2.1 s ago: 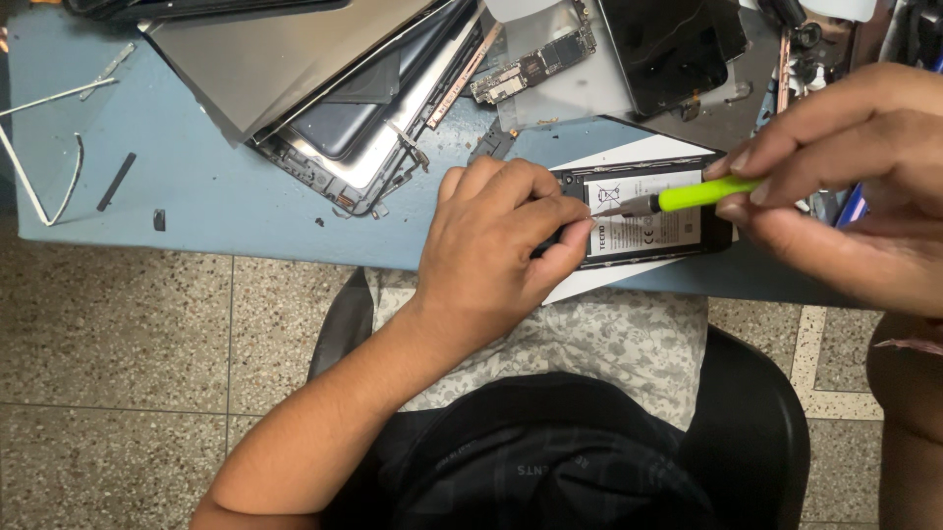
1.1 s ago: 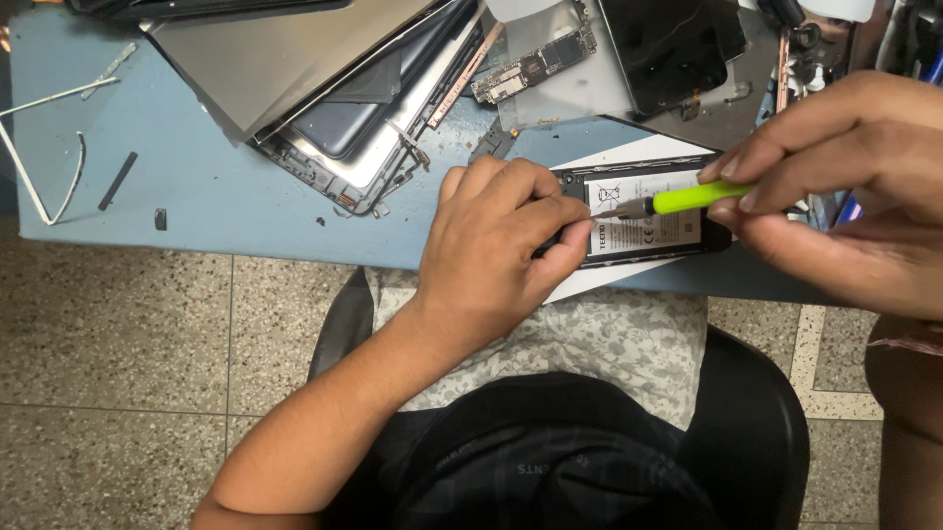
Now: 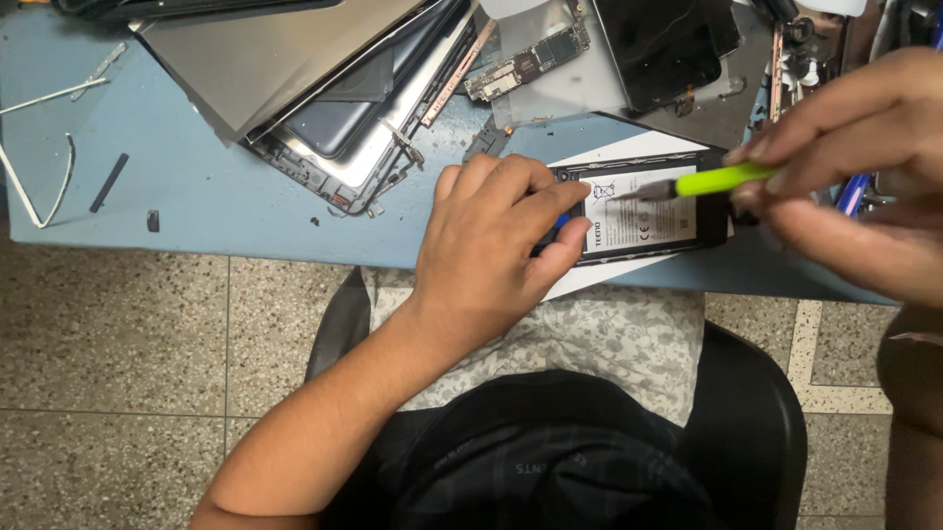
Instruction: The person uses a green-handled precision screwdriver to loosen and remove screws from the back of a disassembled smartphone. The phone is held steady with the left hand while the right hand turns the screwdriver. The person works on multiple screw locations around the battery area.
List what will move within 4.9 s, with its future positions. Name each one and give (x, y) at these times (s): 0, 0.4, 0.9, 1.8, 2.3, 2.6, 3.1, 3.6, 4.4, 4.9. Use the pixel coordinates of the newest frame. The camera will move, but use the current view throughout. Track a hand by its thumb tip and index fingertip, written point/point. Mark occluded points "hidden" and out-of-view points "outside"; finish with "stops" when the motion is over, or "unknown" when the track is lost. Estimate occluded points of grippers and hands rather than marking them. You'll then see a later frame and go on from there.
green-handled precision screwdriver: (716, 180) (776, 139) (767, 141) (778, 127) (778, 130) (772, 131) (770, 135) (780, 121) (772, 132) (780, 126)
right hand: (771, 211)/(774, 206) (795, 178)/(784, 163) (798, 162)/(803, 158) (779, 150)/(800, 110) (781, 163)/(804, 106) (769, 158)/(793, 102) (769, 167)/(782, 117) (766, 152)/(785, 98) (770, 164)/(786, 103) (748, 153)/(772, 111)

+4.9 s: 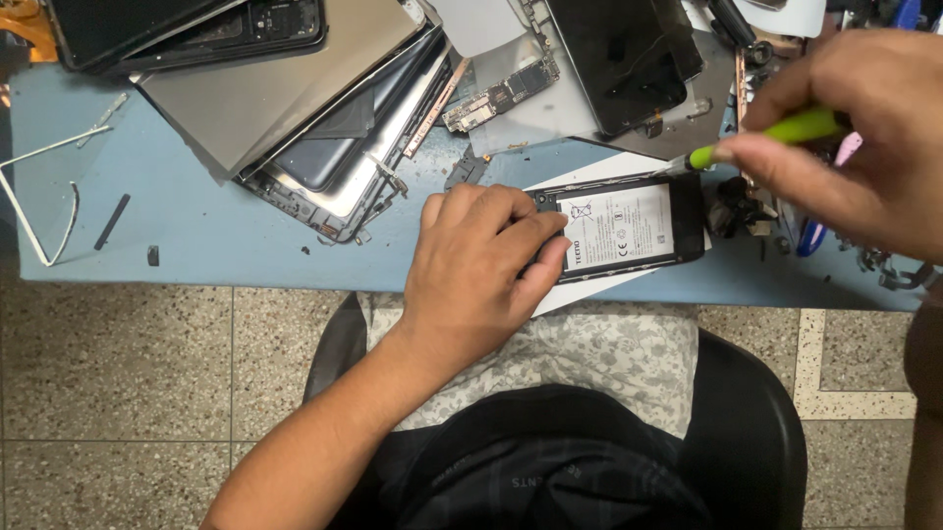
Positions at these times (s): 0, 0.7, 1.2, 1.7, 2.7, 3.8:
green-handled precision screwdriver: (751, 140) (749, 138) (738, 148) (748, 138) (748, 138) (653, 176)
left hand: (564, 251)/(561, 224) (563, 250)/(560, 222) (563, 250)/(560, 223) (561, 246)/(558, 227) (558, 329)/(561, 312) (377, 214)/(372, 200)
right hand: (723, 166)/(744, 126) (732, 169)/(751, 116) (733, 170)/(749, 131) (737, 165)/(755, 121) (737, 153)/(780, 70) (661, 181)/(708, 129)

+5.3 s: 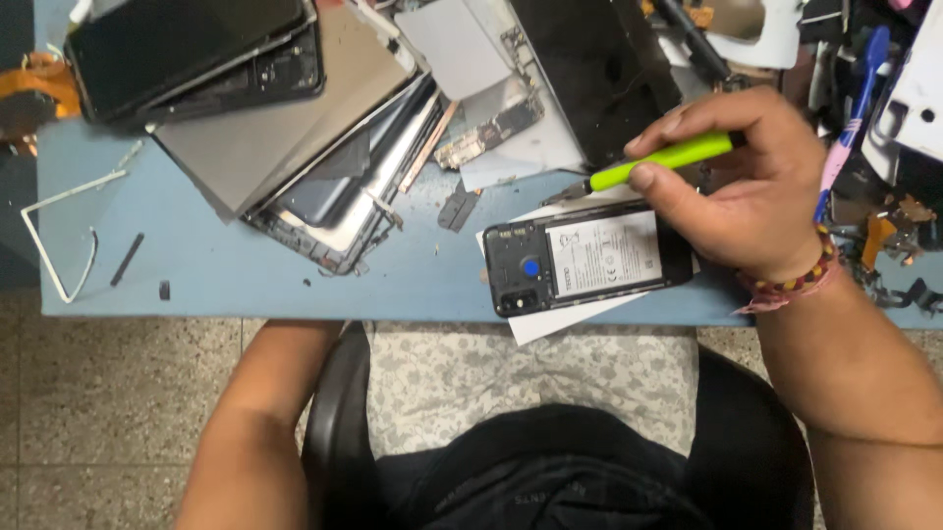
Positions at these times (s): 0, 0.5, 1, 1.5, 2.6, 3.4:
green-handled precision screwdriver: (642, 166) (639, 181) (683, 155) (643, 173) (652, 173) (699, 185)
left hand: (371, 221)/(366, 208) (373, 220)/(366, 208) (344, 300)/(347, 283) (505, 264)/(496, 230) (544, 217)/(541, 201) (532, 201)/(531, 189)
right hand: (644, 171)/(682, 132) (645, 185)/(678, 151) (693, 146)/(741, 105) (653, 175)/(685, 141) (660, 177)/(699, 141) (710, 186)/(754, 156)

